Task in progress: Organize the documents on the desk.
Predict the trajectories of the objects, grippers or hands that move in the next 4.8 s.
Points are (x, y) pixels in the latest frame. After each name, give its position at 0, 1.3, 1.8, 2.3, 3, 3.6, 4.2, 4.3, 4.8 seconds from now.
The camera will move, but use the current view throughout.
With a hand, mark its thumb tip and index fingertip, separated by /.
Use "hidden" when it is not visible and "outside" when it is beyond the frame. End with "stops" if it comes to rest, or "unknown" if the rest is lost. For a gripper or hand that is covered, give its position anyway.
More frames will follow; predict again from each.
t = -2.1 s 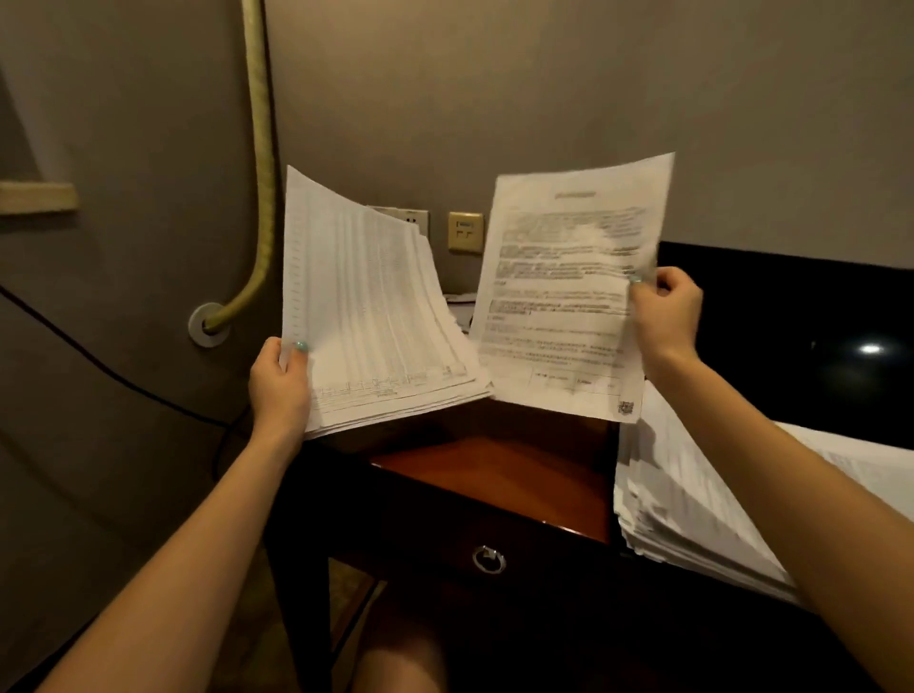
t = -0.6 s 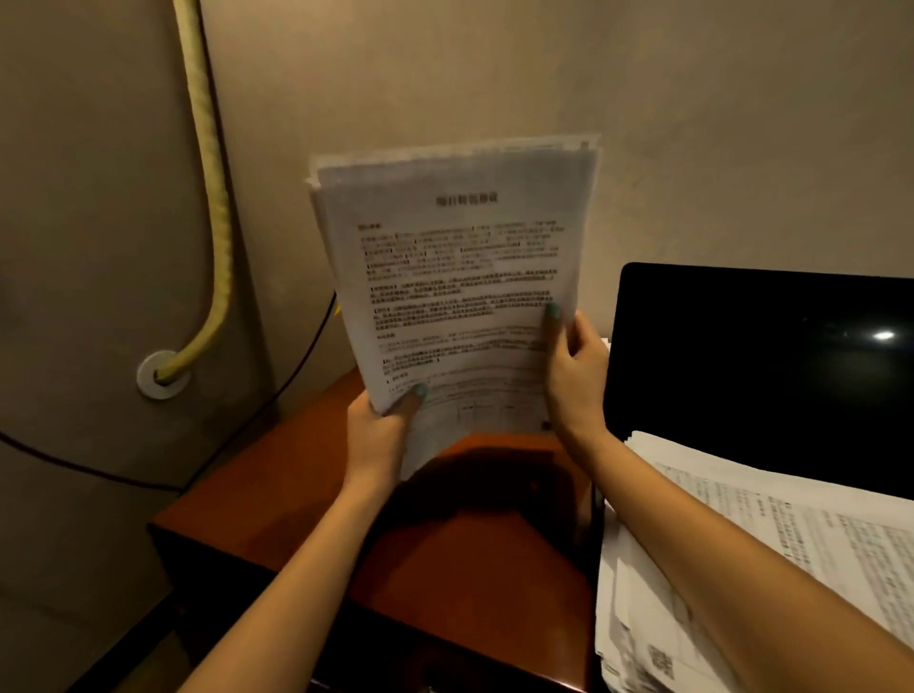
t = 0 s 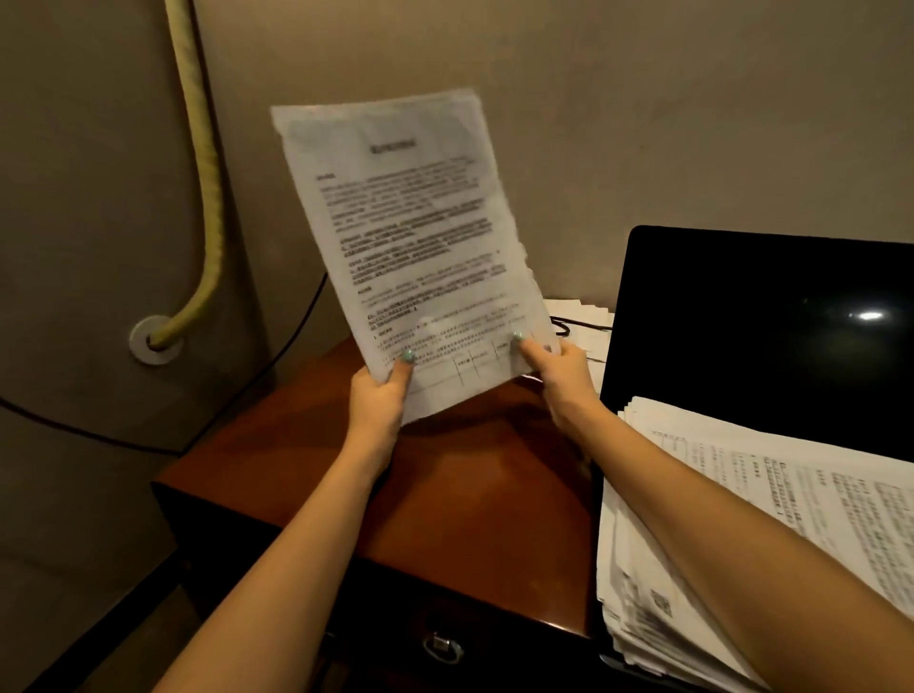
printed text sheet with QR code: (414, 254) (782, 380) (836, 514) (778, 495) (764, 490) (760, 518) stops
left hand: (410, 348)/(407, 339) (655, 415)/(634, 388) outside/(823, 579) outside/(722, 604) (729, 636)/(683, 598) (439, 396)/(428, 385) (439, 336)/(431, 327) (437, 331)/(430, 318) (396, 357)/(399, 342)
right hand: (513, 334)/(514, 338) outside outside outside (843, 482)/(844, 441) (521, 383)/(524, 370) (507, 356)/(504, 360) (510, 350)/(503, 353) (450, 370)/(457, 374)

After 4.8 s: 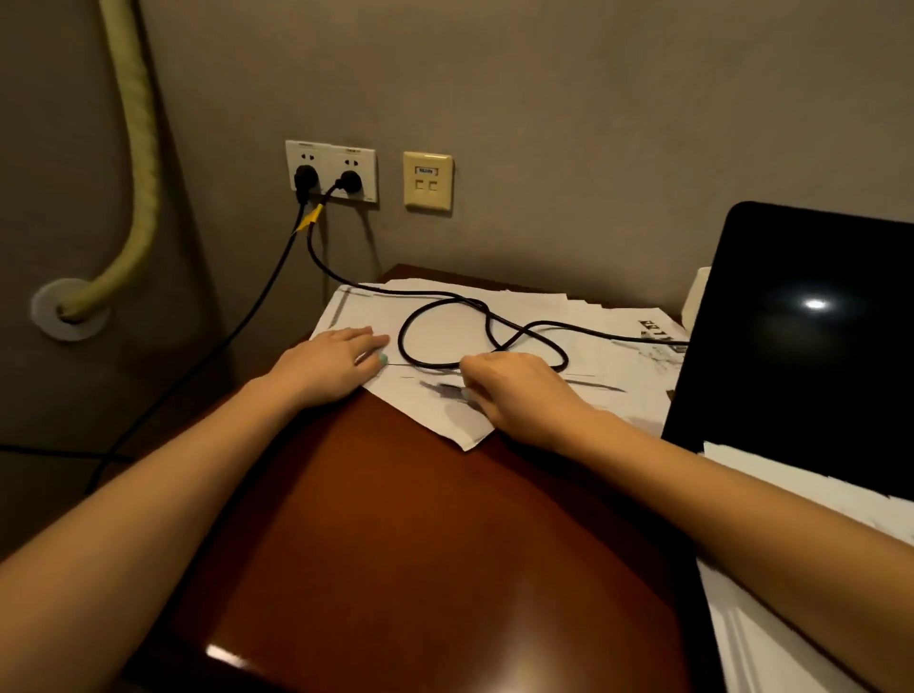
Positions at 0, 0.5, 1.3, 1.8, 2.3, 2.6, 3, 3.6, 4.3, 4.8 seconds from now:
printed text sheet with QR code: hidden (515, 399) (548, 408) (538, 398) (563, 329) (474, 287) (474, 273) (389, 457) (448, 373) outside
sheet with round stamp: hidden (357, 399) (341, 460) (225, 413) outside hidden hidden hidden hidden hidden
left hand: (385, 353)/(388, 331) (332, 437)/(335, 428) (209, 508)/(204, 513) outside/(19, 381) outside (8, 144)/(20, 152) (192, 335)/(205, 282) (145, 396)/(130, 378) (232, 486)/(243, 445) (852, 591)/(834, 526)
right hand: (462, 380)/(471, 385) (489, 433)/(481, 440) (545, 462)/(547, 458) (565, 378)/(552, 372) outside/(860, 25) outside/(793, 11) (735, 109)/(725, 139) (591, 354)/(583, 346) (713, 344)/(701, 359) outside

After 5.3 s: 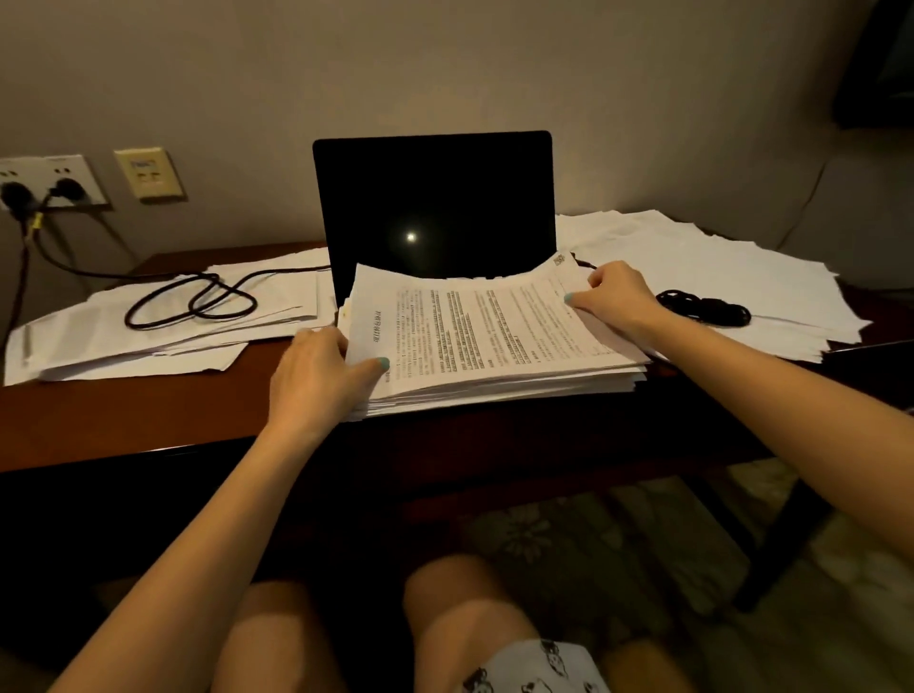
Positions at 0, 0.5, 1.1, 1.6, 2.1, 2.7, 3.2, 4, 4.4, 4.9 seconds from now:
sheets with printed tables: (150, 326) (150, 326) (153, 314) (135, 311) (121, 310) (54, 357) (1, 378) (155, 413) (126, 375) (112, 220)
blank white sheet: hidden hidden hidden hidden hidden (252, 311) (206, 320) (270, 209) (327, 147) (359, 148)
left hand: (386, 355)/(352, 354) (291, 314)/(287, 328) (71, 340)/(10, 362) outside outside outside outside outside outside outside
right hand: (570, 300)/(602, 296) (449, 273)/(453, 256) (271, 301)/(304, 301) (291, 311)/(304, 306) (258, 321)/(265, 324) (237, 340)/(255, 334) (264, 319)/(260, 317) (327, 175)/(330, 200) (446, 144)/(441, 163) (425, 183)/(416, 179)

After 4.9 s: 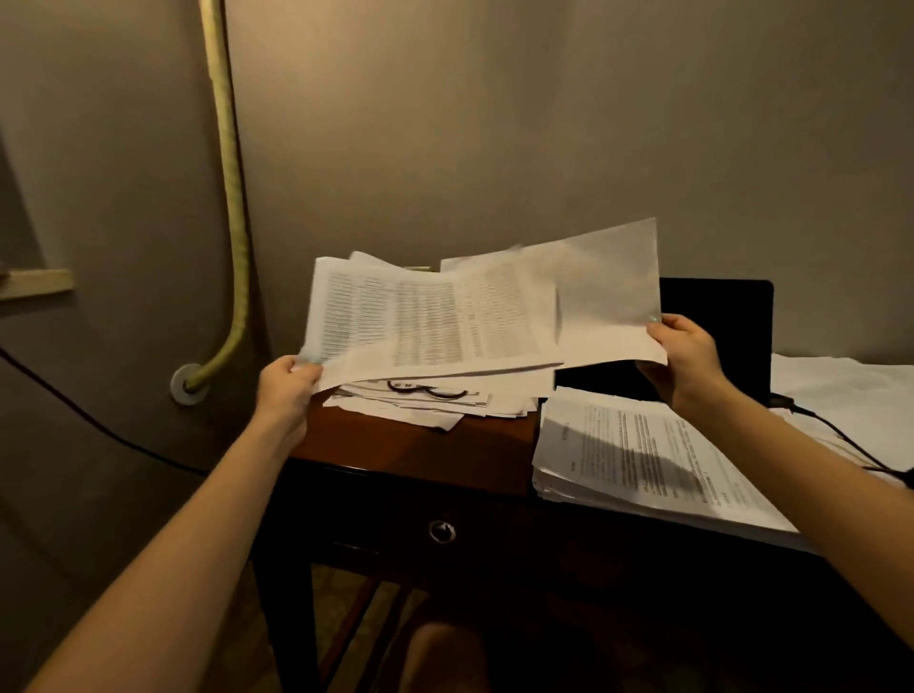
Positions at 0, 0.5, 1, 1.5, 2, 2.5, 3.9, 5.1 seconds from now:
sheets with printed tables: (428, 321) (506, 337) (562, 309) (583, 354) (642, 365) (664, 455) (672, 469) (672, 469)
business license copy: (389, 376) (389, 376) (389, 376) (389, 376) (389, 376) (389, 376) (414, 375) (385, 392)
few blank white sheets: hidden hidden hidden hidden hidden hidden (499, 396) (520, 375)
left hand: (320, 369)/(323, 362) (390, 370)/(381, 368) (471, 343)/(466, 322) (513, 331)/(513, 328) (565, 335)/(568, 336) (582, 424)/(546, 418) (342, 378)/(340, 378) (289, 418)/(295, 418)
right hand: (648, 322)/(643, 320) (630, 331)/(605, 343) (657, 330)/(662, 306) (698, 327)/(690, 323) (766, 335)/(765, 335) (772, 452)/(807, 448) (489, 378)/(489, 379) (573, 337)/(575, 355)

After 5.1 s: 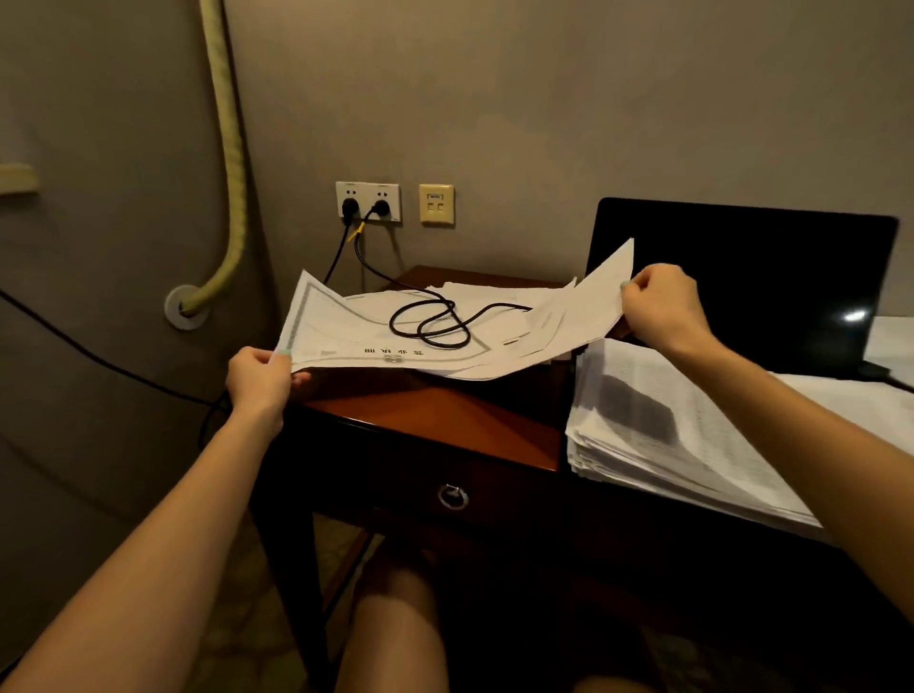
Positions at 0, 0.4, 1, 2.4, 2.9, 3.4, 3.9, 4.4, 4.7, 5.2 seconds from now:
business license copy: (393, 332) (399, 355) (416, 374) (609, 371) (659, 249) (675, 315) (721, 402) (708, 422) (718, 444) (718, 444)
few blank white sheets: (557, 321) (630, 313) (676, 357) (784, 473) hidden hidden hidden hidden hidden hidden
business license copy: hidden hidden hidden hidden hidden hidden hidden hidden (368, 310) (348, 304)
blank white sheet: hidden hidden hidden hidden hidden hidden (481, 336) (481, 336) (481, 336) (449, 307)
left hand: (279, 357)/(286, 357) (307, 398)/(311, 400) (356, 444)/(354, 432) (525, 409)/(514, 395) (572, 293)/(566, 261) (602, 310)/(600, 319) (640, 377)/(628, 383) (607, 371)/(567, 352) (441, 319)/(436, 321) (357, 318)/(333, 331)
right hand: (630, 278)/(629, 301) (739, 261)/(721, 272) (767, 394)/(786, 401) (774, 390)/(765, 407) (851, 293)/(846, 270) (876, 317)/(865, 308) (909, 416)/(910, 405) (845, 399)/(854, 349) (599, 315)/(600, 311) (506, 328)/(528, 338)

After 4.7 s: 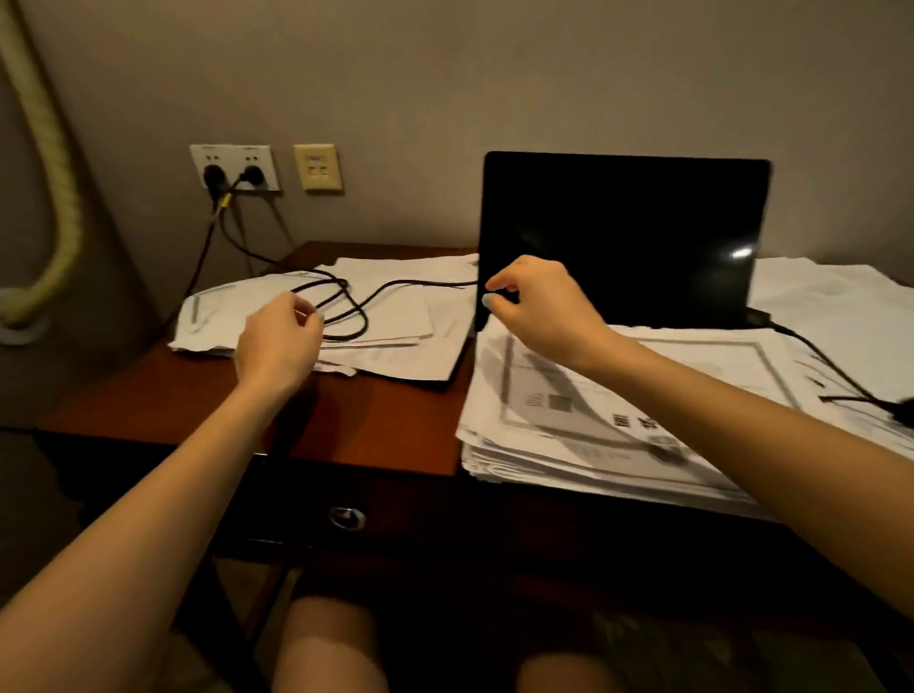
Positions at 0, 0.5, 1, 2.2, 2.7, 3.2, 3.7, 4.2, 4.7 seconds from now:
business license copy: (214, 307) (203, 299) (207, 274) (88, 276) outside (243, 159) (231, 361) (307, 393) (250, 346)
blank white sheet: (343, 314) (315, 294) (303, 292) (287, 309) (329, 185) outside (387, 352) (265, 314) (215, 194)
left hand: (313, 308)/(309, 310) (220, 314)/(192, 332) (197, 300)/(187, 305) outside/(5, 302) outside (66, 186)/(73, 184) (190, 379)/(201, 372) (188, 364)/(167, 324) (117, 300)/(82, 249)
right hand: (486, 288)/(490, 283) (401, 307)/(424, 317) (385, 320)/(416, 317) (423, 279)/(421, 269) (432, 85)/(430, 104) (640, 13)/outside (520, 295)/(519, 294) (411, 313)/(432, 320) (400, 240)/(396, 211)

